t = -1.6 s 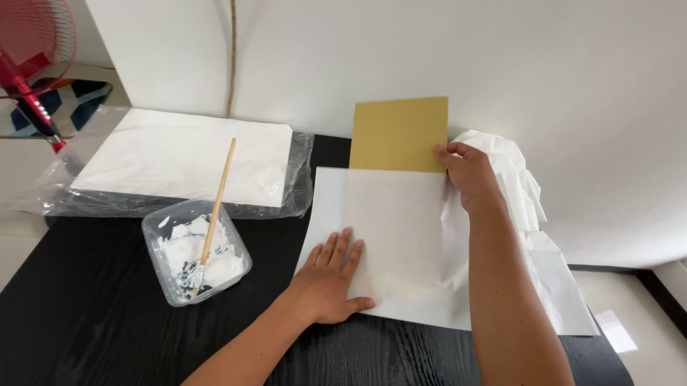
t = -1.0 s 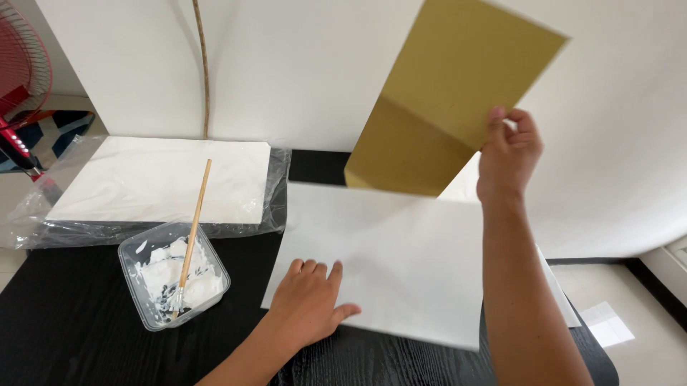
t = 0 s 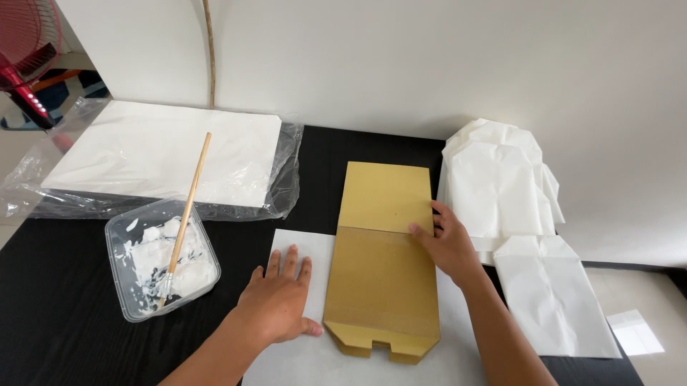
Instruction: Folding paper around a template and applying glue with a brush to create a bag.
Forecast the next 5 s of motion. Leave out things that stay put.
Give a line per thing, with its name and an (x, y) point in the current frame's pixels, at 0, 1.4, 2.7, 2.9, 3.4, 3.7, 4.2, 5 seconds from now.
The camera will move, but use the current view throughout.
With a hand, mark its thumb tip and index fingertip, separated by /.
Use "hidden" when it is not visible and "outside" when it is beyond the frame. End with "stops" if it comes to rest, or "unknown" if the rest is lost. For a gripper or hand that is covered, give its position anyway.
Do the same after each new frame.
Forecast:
yellow cardboard template: (384, 252) (375, 238) (365, 237) (363, 250) (357, 260) stops
white paper sheet: (365, 368) (384, 351) (360, 344) (357, 358) (421, 331) (421, 325) (416, 324) (426, 326)
left hand: (321, 331)/(307, 259) (372, 359)/(378, 295) (311, 300)/(323, 308) (324, 310)/(311, 325) (316, 333)/(306, 338) (335, 367)/(342, 279) (348, 366)/(336, 288) (351, 333)/(339, 270)
right hand: (411, 225)/(432, 203) (422, 254)/(418, 236) (426, 287)/(435, 245) (426, 286)/(440, 258) (436, 250)/(446, 234) (434, 263)/(442, 247) (432, 265)/(440, 245) (440, 255)/(447, 243)

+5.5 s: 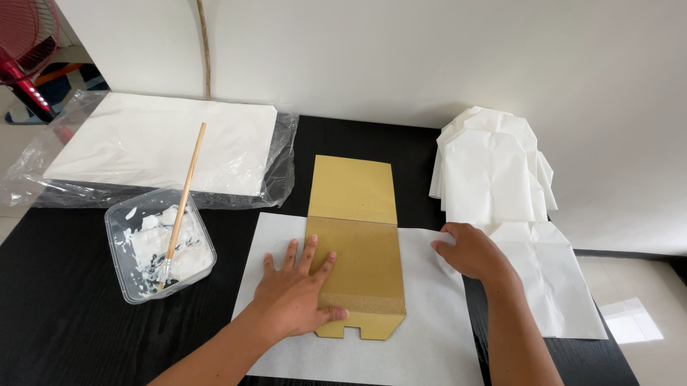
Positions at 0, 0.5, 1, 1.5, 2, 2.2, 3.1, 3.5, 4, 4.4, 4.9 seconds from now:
white paper sheet: (419, 306) (420, 316) (420, 316) (420, 316) (283, 308) (283, 310) (304, 301) (333, 310) stops
left hand: (349, 313)/(334, 253) (349, 312)/(334, 252) (348, 313)/(333, 251) (316, 244)/(302, 220) (301, 235)/(290, 215) (300, 238)/(287, 223) (318, 234)/(313, 215) (323, 262)/(322, 224) (334, 262)/(314, 231) (334, 261)/(314, 231) (342, 265)/(327, 234)
right hand: (437, 242)/(444, 232) (426, 247)/(437, 210) (386, 291)/(396, 232) (386, 298)/(394, 238) (387, 298)/(396, 236) (389, 299)/(397, 237) (392, 303)/(394, 237) (385, 307)/(397, 240) (375, 269)/(394, 224) (380, 262)/(397, 224) (380, 278)/(388, 231)

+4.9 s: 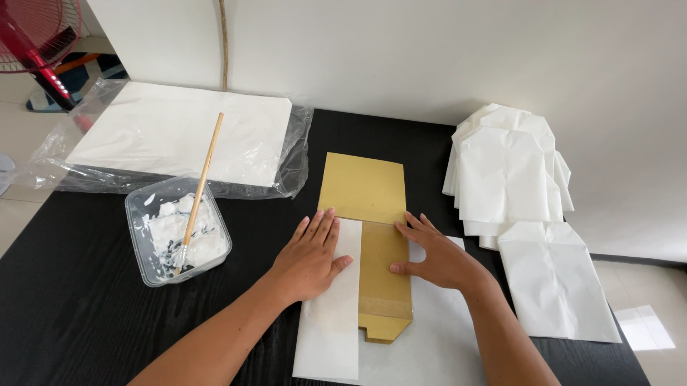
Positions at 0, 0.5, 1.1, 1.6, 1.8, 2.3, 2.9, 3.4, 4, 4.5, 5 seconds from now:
white paper sheet: (343, 302) (348, 303) (350, 321) (352, 302) (352, 308) (351, 325) (348, 314) (354, 304) (352, 300) (431, 303) (357, 293)
left hand: (351, 255)/(337, 225) (354, 260)/(341, 227) (356, 297)/(347, 245) (356, 314)/(352, 269) (363, 361)/(358, 271) outside/(364, 292) (347, 304)/(367, 269) (354, 321)/(369, 271) (356, 313)/(368, 271) (351, 299)/(367, 264) (357, 300)/(358, 239)
right hand: (389, 270)/(398, 224) (389, 267)/(397, 224) (393, 269)/(398, 223) (392, 271)/(398, 224) (393, 271)/(399, 225) (391, 272)/(397, 225) (392, 270)/(398, 224) (432, 265)/(444, 229) (437, 265)/(449, 241) (432, 247)/(472, 248) (394, 246)/(386, 257)

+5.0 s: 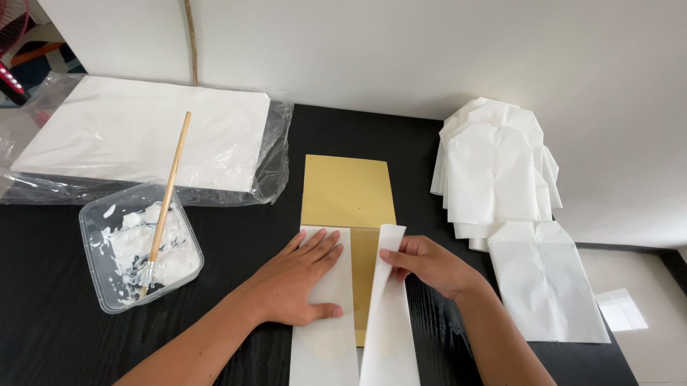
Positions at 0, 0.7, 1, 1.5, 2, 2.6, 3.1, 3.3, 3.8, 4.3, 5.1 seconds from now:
white paper sheet: (343, 300) (352, 303) (350, 305) (350, 302) (350, 312) (355, 313) (352, 311) (350, 311) (351, 313) (352, 309) (344, 315)
left hand: (343, 312)/(343, 246) (355, 317)/(355, 251) (361, 326)/(358, 248) (356, 323)/(358, 251) (354, 285)/(354, 245) (352, 280)/(353, 241) (354, 288)/(350, 238) (356, 295)/(349, 238) (358, 303)/(349, 241) (352, 281)/(348, 238) (344, 283)/(344, 240)
right hand: (381, 253)/(373, 264) (368, 312)/(358, 273) (363, 308)/(358, 267) (358, 304)/(370, 244) (356, 293)/(376, 246) (379, 376)/(388, 327) outside/(397, 378) outside/(408, 321) (367, 303)/(392, 255) (362, 316)/(389, 260) outside/(355, 364)

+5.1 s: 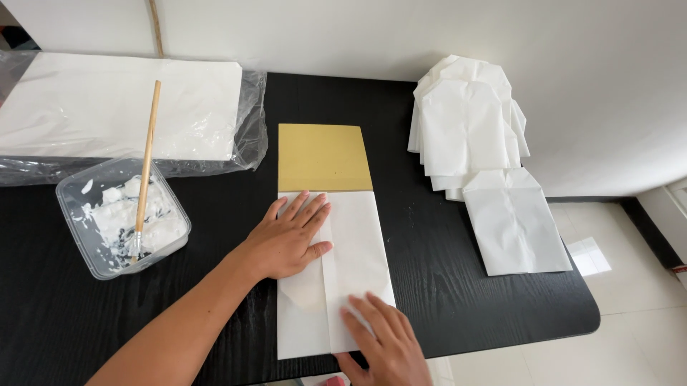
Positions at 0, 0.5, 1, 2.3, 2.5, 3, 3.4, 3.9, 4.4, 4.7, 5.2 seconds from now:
white paper sheet: (333, 272) (331, 272) (334, 280) (371, 214) (393, 213) (387, 224) (388, 222) (332, 289) (400, 270) (400, 277) (400, 278)
wooden glue brush: (146, 173) (146, 173) (146, 173) (128, 150) (93, 125) (86, 136) (81, 133) (416, 126) (585, 210) (555, 259) (537, 273)
left hand: (330, 243)/(328, 205) (332, 242)/(319, 195) (338, 253)/(331, 206) (312, 236)/(307, 222) (284, 230)/(283, 220) (331, 243)/(322, 229) (337, 252)/(327, 237) (350, 260)/(353, 225) (409, 211)/(403, 183) (414, 207)/(411, 189) (410, 203)/(409, 205)
right hand: (344, 349)/(346, 314) (402, 320)/(402, 315) (478, 302)/(512, 288) (124, 95)/(140, 83) (113, 84)/(111, 68) (99, 120)/(90, 92) (103, 111)/(91, 81) (494, 79)/(488, 91) (634, 203)/(634, 205) (598, 270)/(601, 261) (542, 273)/(557, 277)

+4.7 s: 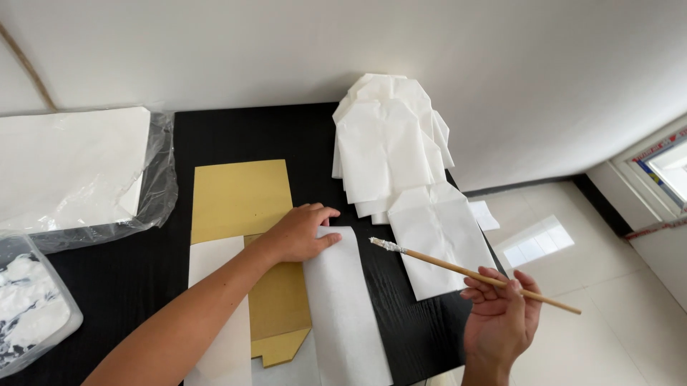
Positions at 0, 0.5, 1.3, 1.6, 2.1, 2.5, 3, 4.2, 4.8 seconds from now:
wooden glue brush: (474, 276) (459, 293) (443, 287) stops
left hand: (339, 236)/(339, 215) (339, 230)/(339, 232) stops
right hand: (513, 283)/(515, 273) (462, 293)/(476, 296) (442, 286)/(448, 286) stops

